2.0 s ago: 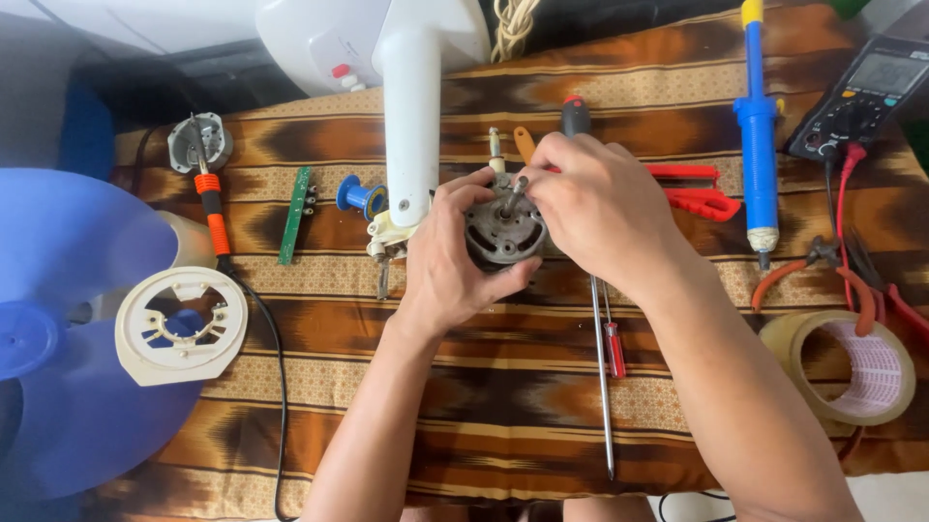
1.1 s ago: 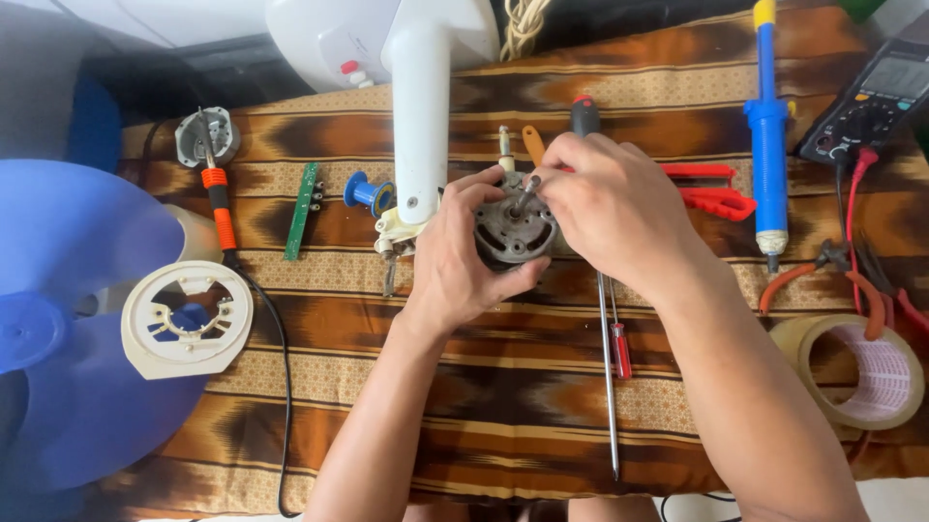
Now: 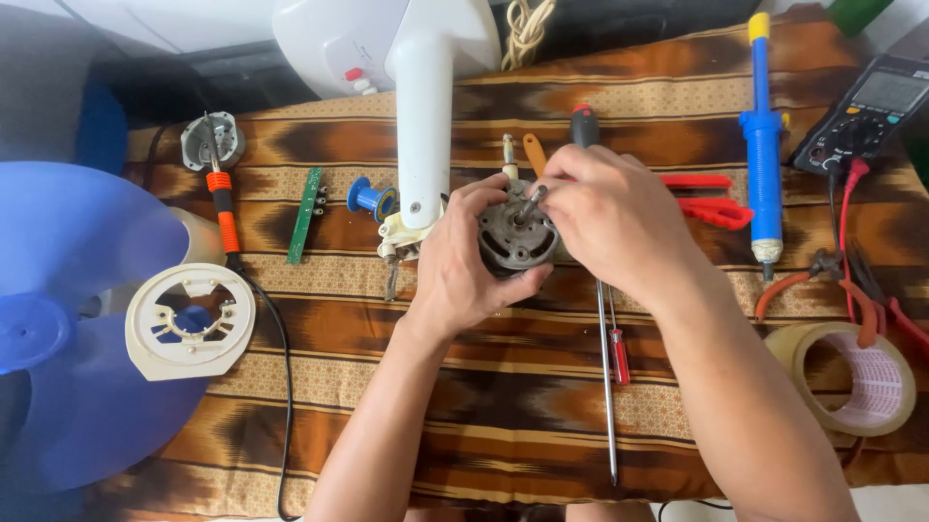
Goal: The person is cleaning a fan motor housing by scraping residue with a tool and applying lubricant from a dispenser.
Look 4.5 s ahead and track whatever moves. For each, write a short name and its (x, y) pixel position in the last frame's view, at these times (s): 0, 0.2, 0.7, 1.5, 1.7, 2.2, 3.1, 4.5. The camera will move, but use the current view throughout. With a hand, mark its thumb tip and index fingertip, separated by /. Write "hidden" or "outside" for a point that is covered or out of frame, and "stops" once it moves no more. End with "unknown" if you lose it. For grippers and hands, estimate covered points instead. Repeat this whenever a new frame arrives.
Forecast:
round metal fan motor: (518, 228) (518, 230) (519, 227) (519, 228) (519, 228) (519, 227) (517, 230) (484, 237)
paintbrush with orange handle: (536, 157) (536, 157) (536, 157) (536, 157) (536, 157) (536, 157) (625, 98) (700, 129)
thin metal scraper blade: hidden hidden hidden (555, 203) (555, 194) (556, 210) (580, 228) (580, 228)
left hand: (547, 271)/(498, 195) (546, 269)/(500, 196) (551, 269)/(499, 194) (546, 271)/(498, 196) (545, 268)/(495, 183) (546, 268)/(496, 180) (549, 270)/(486, 175) (522, 281)/(447, 181)
right hand: (544, 200)/(550, 208) (551, 209)/(552, 213) (548, 195)/(556, 204) (573, 200)/(562, 203) (567, 198)/(558, 186) (564, 210)/(552, 206) (596, 112)/(611, 118) (666, 125)/(684, 128)

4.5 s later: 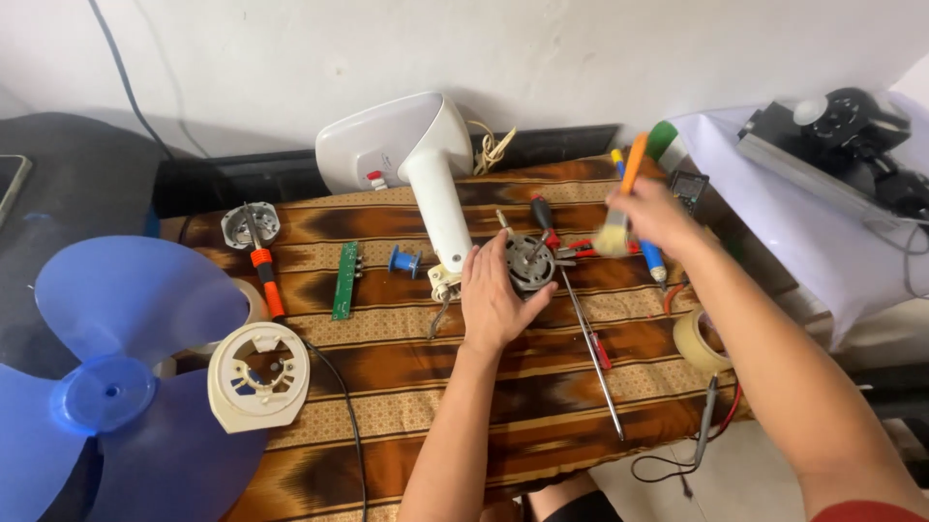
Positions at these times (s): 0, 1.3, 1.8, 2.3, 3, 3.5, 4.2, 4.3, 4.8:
round metal fan motor: (528, 264) (540, 271) (532, 285) (532, 285) (540, 292) (534, 295) (534, 295) (534, 295) (526, 272)
paintbrush with orange handle: (624, 199) (606, 301) stops
red utility knife: (592, 249) (592, 249) (592, 249) (592, 249) (592, 249) (592, 249) (616, 283) (612, 302) (593, 326)
left hand: (555, 289)/(504, 232) (560, 295)/(518, 242) (505, 405)/(459, 355) (577, 361)/(504, 306) (565, 322)/(504, 288) (545, 336)/(485, 306) (548, 335)/(488, 303) (560, 332)/(500, 296) (550, 290)/(522, 241)
right hand: (602, 200)/(608, 202) (618, 283)/(613, 281) (613, 289)/(612, 289) (613, 289)/(612, 289) (603, 285)/(604, 284) (609, 275)/(611, 279) (605, 296)/(591, 253) (603, 316)/(583, 273) (580, 323)/(553, 288)

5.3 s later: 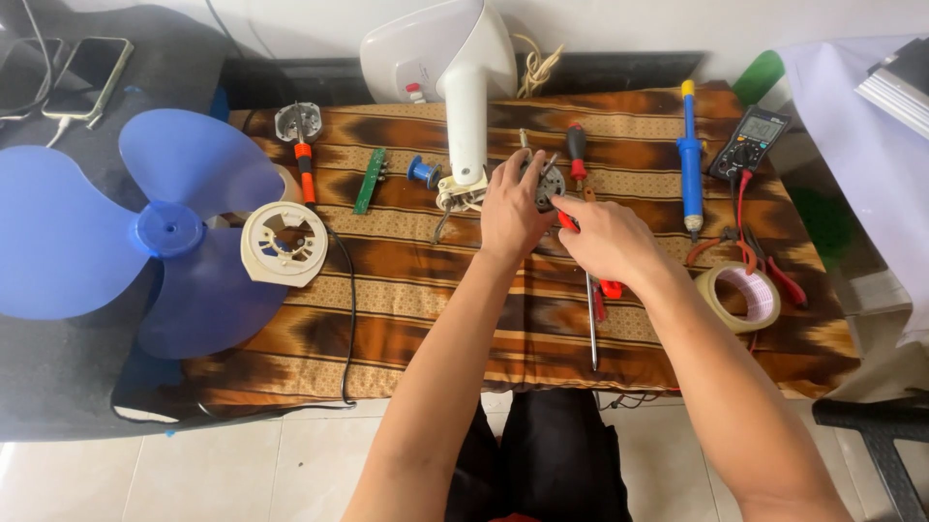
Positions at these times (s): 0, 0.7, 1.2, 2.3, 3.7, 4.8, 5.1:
right hand: (568, 230)/(556, 202) (565, 226)/(552, 201) (568, 222)/(557, 201) (565, 208)/(560, 209) stops

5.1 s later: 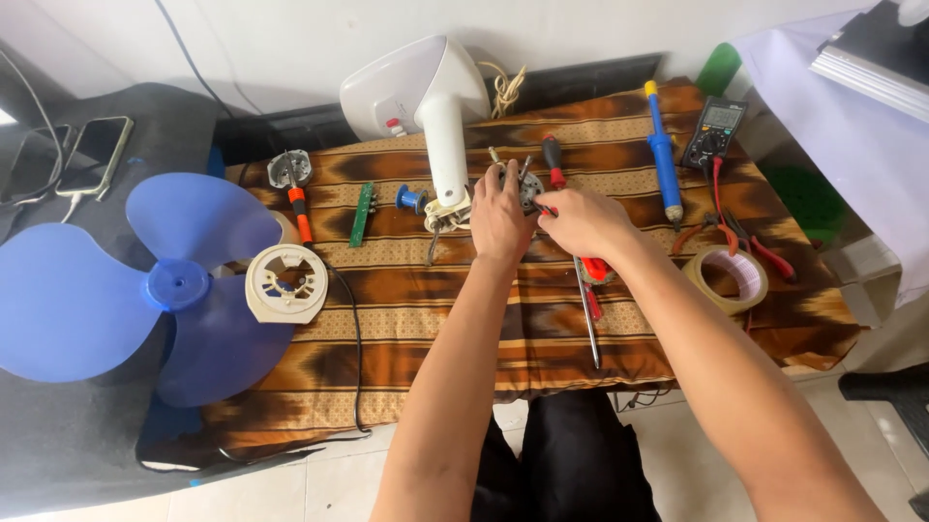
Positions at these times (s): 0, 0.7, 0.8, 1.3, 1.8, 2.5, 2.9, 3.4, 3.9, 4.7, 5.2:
red utility knife: (572, 238) (568, 235) (567, 234) (569, 233) (574, 241) (573, 241) (573, 236) (565, 245) (594, 232) (609, 255) (605, 252)
right hand: (541, 213)/(539, 216) (541, 210)/(536, 212) (543, 209)/(538, 209) (543, 207)/(539, 211) (547, 218)/(537, 207) (546, 212)/(539, 209) (549, 207)/(539, 198) (544, 212)/(534, 195) (577, 203)/(576, 189) (601, 226)/(616, 212) (598, 223)/(611, 213)

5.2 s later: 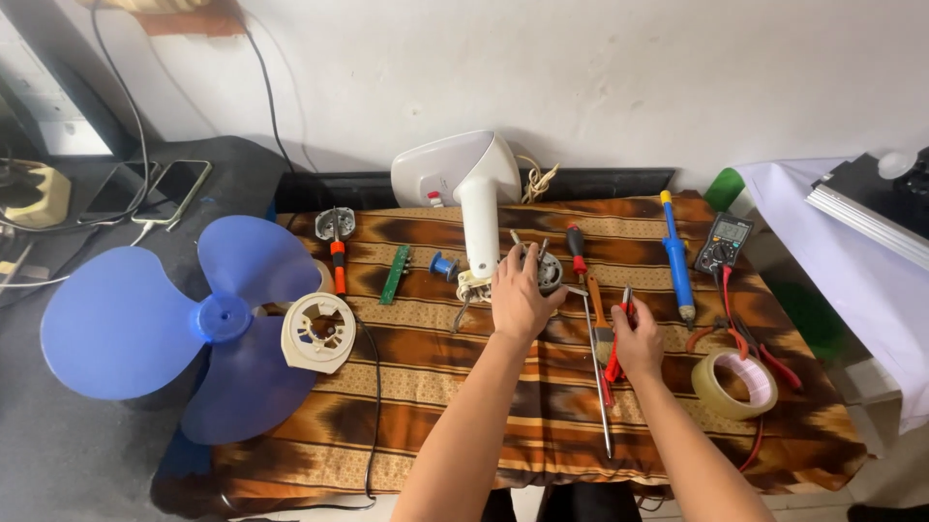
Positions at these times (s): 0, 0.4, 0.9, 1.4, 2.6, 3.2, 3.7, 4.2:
red utility knife: (620, 336) (616, 334) (598, 307) (589, 307) (594, 300) (594, 299) (595, 301) (596, 292)
right hand: (615, 309)/(627, 300) (616, 310)/(636, 296) (576, 296)/(560, 272) (563, 286)/(558, 289) (564, 279)/(557, 269) (565, 281)/(557, 272) (564, 290)/(554, 284) (569, 279)/(553, 267)

